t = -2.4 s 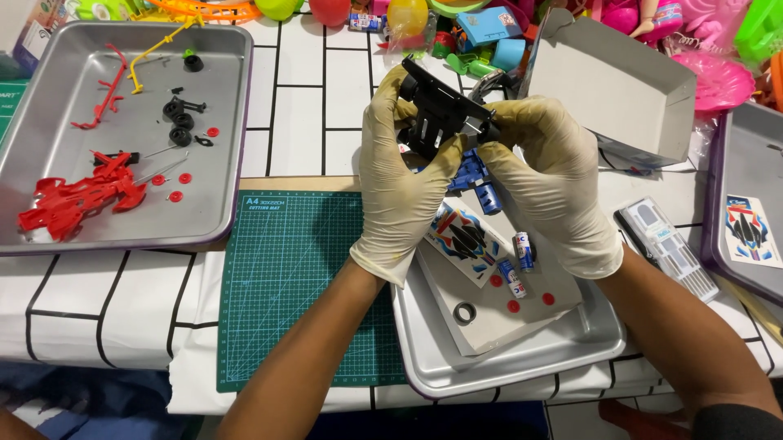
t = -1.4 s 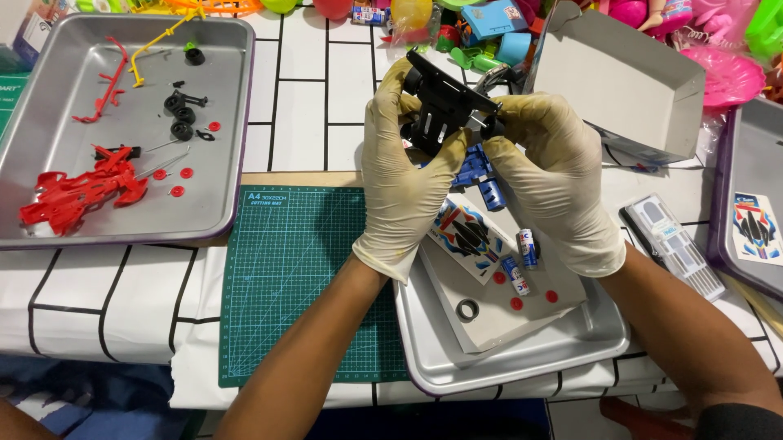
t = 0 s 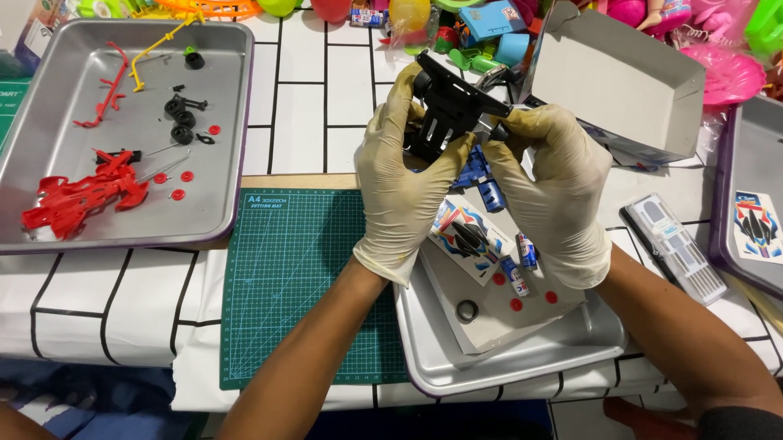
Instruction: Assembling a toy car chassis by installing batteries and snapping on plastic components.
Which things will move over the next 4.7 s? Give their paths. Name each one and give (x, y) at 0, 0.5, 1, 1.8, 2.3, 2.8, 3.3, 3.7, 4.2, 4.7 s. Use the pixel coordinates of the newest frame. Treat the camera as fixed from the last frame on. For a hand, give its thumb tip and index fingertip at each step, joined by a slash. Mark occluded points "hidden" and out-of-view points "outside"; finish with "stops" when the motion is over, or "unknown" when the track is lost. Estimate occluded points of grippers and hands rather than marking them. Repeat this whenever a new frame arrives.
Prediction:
black toy car chassis: (450, 108) (454, 108) (454, 109) (475, 119) (474, 121) (501, 141) (510, 149) (512, 151) (505, 145) (413, 93)
left hand: (467, 135)/(409, 69) (470, 138)/(412, 71) (478, 134)/(415, 67) (492, 147)/(442, 73) (486, 150)/(444, 72) (508, 169)/(448, 52) (512, 187)/(449, 62) (514, 191)/(450, 61) (509, 184)/(454, 61) (442, 125)/(372, 50)
right hand: (492, 135)/(511, 126) (491, 134)/(513, 130) (497, 149)/(505, 96) (518, 176)/(509, 122) (514, 177)/(506, 125) (533, 217)/(522, 52) (521, 221)/(516, 58) (520, 227)/(512, 78) (519, 220)/(512, 62) (507, 231)/(495, 215)

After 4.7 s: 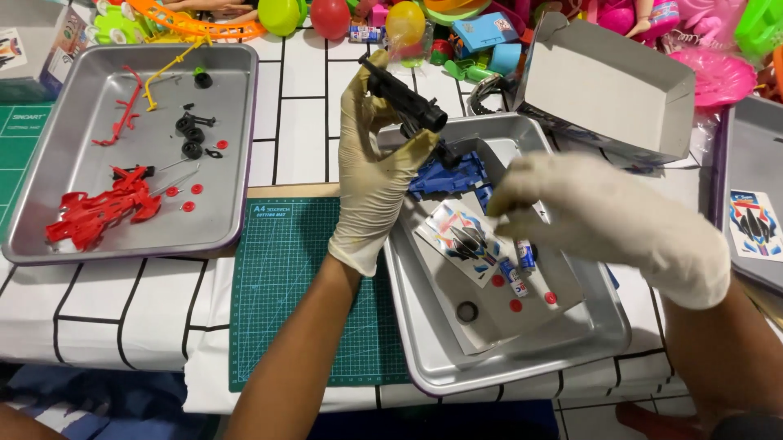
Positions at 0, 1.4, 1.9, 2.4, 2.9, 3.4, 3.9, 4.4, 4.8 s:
black toy car chassis: (407, 105) (444, 125) (463, 144) (475, 155) (482, 160) stops
black rubber tire ring: (466, 312) (478, 143) (489, 174) (494, 186) (496, 188) hidden hidden hidden hidden
left hand: (435, 134)/(367, 67) (467, 150)/(416, 77) (482, 170)/(447, 82) (484, 183)/(454, 86) (487, 188)/(444, 76) (489, 186)/(450, 79) (485, 191)/(447, 81) stops
right hand: (502, 234)/(490, 219) (468, 155)/(490, 123) (473, 199)/(486, 146) (484, 210)/(484, 94) (493, 209)/(487, 96) (488, 200)/(485, 110) (492, 206)/(491, 90) (481, 207)/(507, 58) (488, 213)/(496, 87)

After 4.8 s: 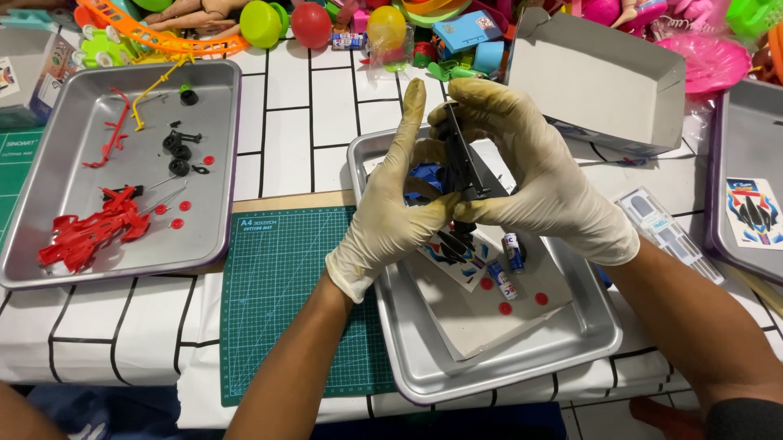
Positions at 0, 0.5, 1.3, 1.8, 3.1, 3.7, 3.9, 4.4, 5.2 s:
black toy car chassis: (459, 159) (456, 160) (405, 122) (403, 121) (453, 164) (448, 170) (446, 165) (438, 152) (413, 138)
left hand: (458, 195)/(416, 88) (466, 192)/(416, 88) (384, 135)/(406, 147) (386, 177)/(399, 149) (449, 171)/(442, 192) (445, 170)/(448, 185) (440, 159)/(438, 186) (418, 143)/(438, 148) (400, 132)/(407, 154)
right hand: (463, 218)/(462, 90) (472, 209)/(466, 75) (442, 174)/(433, 112) (455, 169)/(434, 113) (464, 156)/(474, 126) (465, 136)/(477, 133) (471, 134)/(471, 115) (470, 135)/(469, 120) (498, 122)/(498, 115)

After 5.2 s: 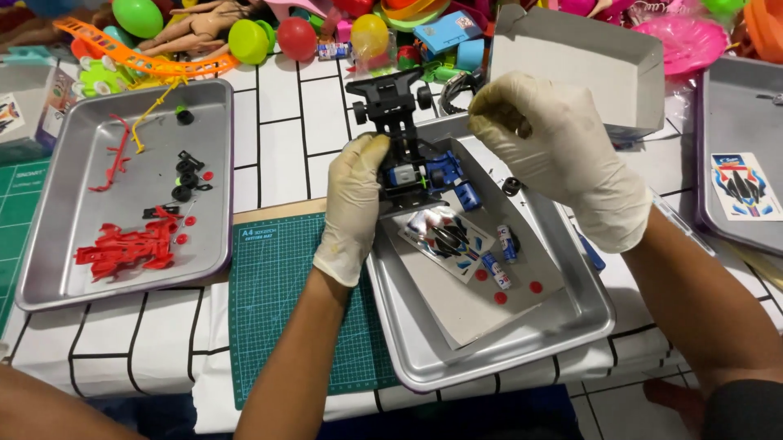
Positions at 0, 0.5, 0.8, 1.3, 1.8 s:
black toy car chassis: (399, 138) (366, 126) (336, 116) (359, 122) (374, 127)
blue toy car body shell: (443, 170) (414, 175) (433, 106) (373, 126) (374, 109)
left hand: (385, 134)/(395, 154) (360, 137)/(358, 125) (338, 132)/(309, 121) (383, 134)/(372, 109) (378, 137)/(375, 113)
right hand: (478, 116)/(477, 109) (436, 197)/(431, 175) (478, 124)/(460, 72) (424, 136)/(412, 95) (421, 143)/(412, 88)

